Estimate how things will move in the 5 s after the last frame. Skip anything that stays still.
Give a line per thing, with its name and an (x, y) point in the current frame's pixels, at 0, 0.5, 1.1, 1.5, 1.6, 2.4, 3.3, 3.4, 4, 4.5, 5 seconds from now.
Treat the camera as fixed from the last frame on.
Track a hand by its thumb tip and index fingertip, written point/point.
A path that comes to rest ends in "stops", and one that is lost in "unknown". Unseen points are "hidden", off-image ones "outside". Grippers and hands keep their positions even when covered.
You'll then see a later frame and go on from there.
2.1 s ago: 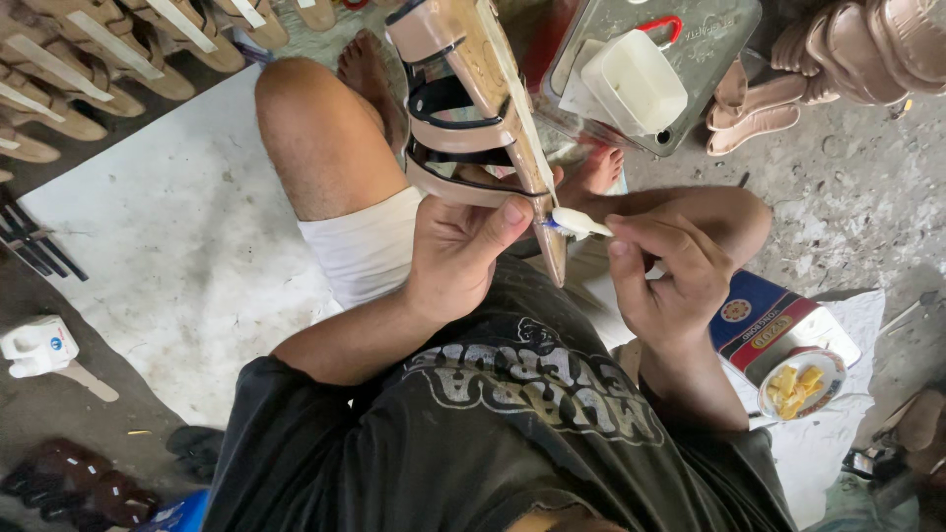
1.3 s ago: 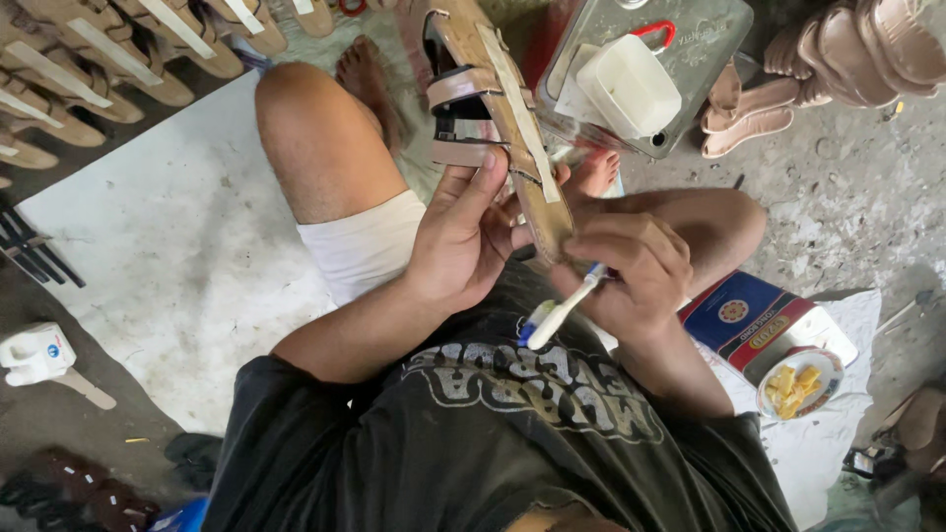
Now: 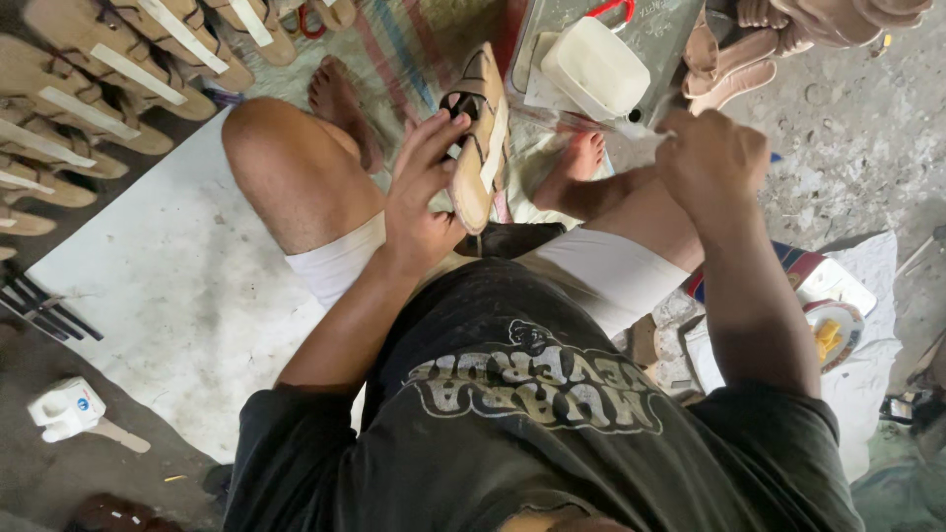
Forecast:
tan strappy sandal with white sole strip: (477, 136) (498, 134) (495, 130) (522, 157) (516, 154) (523, 208) (503, 202) (509, 203) (506, 194) (468, 206) (470, 192)
white and blue toothbrush: (662, 137) (550, 214) (559, 228) (574, 199) (572, 211) (602, 130) (569, 207) (579, 191) (566, 218) (638, 78) (665, 135)
left hand: (494, 187)/(468, 161) (511, 202)/(496, 210) (501, 190)/(497, 179) (526, 208)/(513, 174) (523, 212)/(513, 166) (511, 220)/(530, 136) (500, 180)/(515, 96) (503, 181)/(520, 96) (499, 170)/(515, 87) (418, 144)/(476, 144) (419, 170)/(463, 127)
right hand: (671, 138)/(663, 128) (561, 227)/(559, 212) (565, 237)/(568, 227) (581, 209)/(585, 198) (580, 216)/(582, 206) (612, 151)/(622, 132) (578, 202)/(582, 199) (588, 187)/(594, 184) (571, 213)/(580, 209) (643, 84)/(637, 69) (666, 135)/(662, 123)

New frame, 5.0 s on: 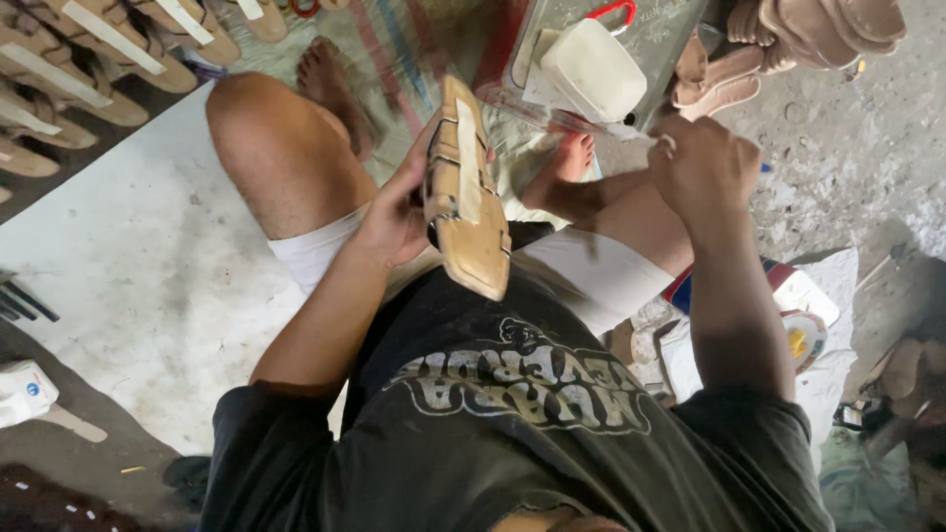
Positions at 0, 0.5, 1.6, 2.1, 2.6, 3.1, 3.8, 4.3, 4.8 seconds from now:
tan strappy sandal with white sole strip: (466, 185) (505, 192) (499, 181) (497, 183) (500, 158) (541, 148) (424, 11) outside outside
white and blue toothbrush: (658, 140) (559, 208) (563, 243) (565, 278) (623, 112) (748, 89) (759, 62) (707, 100) (680, 108)
left hand: (416, 158)/(461, 118) (500, 238)/(478, 105) (496, 223)/(464, 96) (489, 214)/(455, 93) (506, 235)/(466, 96) (496, 268)/(490, 217) (403, 91)/outside unknown
right hand: (659, 141)/(656, 128) (565, 210)/(566, 200) (576, 244)/(577, 239) (577, 267)/(578, 263) (618, 181)/(573, 142) (636, 144)/(682, 93) (660, 107)/(705, 59) (651, 108)/(677, 89) (628, 117)/(647, 103)

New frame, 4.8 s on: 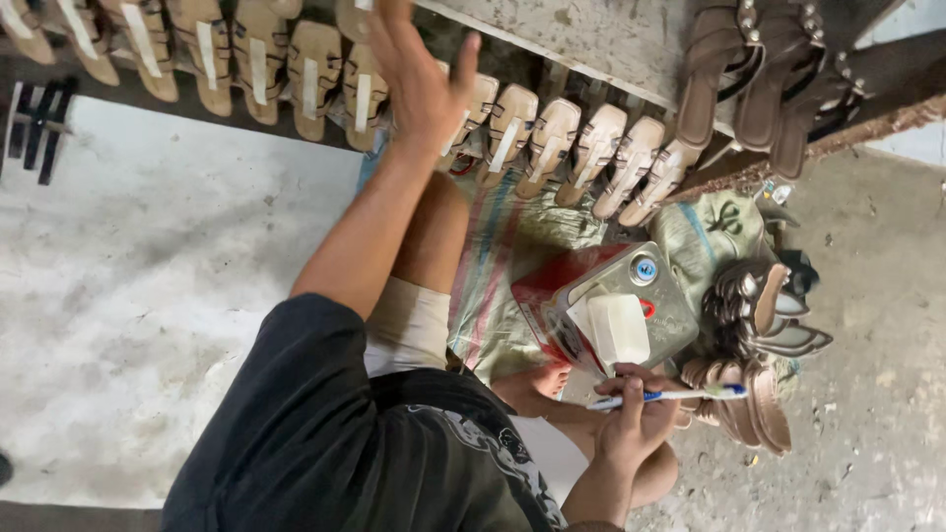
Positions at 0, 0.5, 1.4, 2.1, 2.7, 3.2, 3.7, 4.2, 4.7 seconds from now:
white and blue toothbrush: (668, 395) (590, 411) (570, 384) (616, 383) (637, 382) (621, 360) (625, 410) (571, 388) (587, 387)
tan strappy sandal with white sole strip: (711, 71) (716, 97) (548, 324) (520, 342) (517, 351) (518, 348) (542, 327) (583, 329) (592, 331)
left hand: (489, 22)/outside (720, 127)/(720, 127) (544, 311)/(550, 281) (519, 308)/(517, 293) (501, 358)/(505, 313) (504, 367)/(508, 312) (529, 358)/(538, 293) (532, 387)/(552, 348) (540, 395)/(563, 359)
right hand: (634, 378)/(648, 379) (563, 398)/(572, 403) (514, 395)/(551, 377) (607, 401)/(622, 390) (635, 381)/(638, 370) (625, 366)/(624, 360) (628, 421)/(630, 410) (574, 406)/(579, 398) (591, 395)/(600, 394)

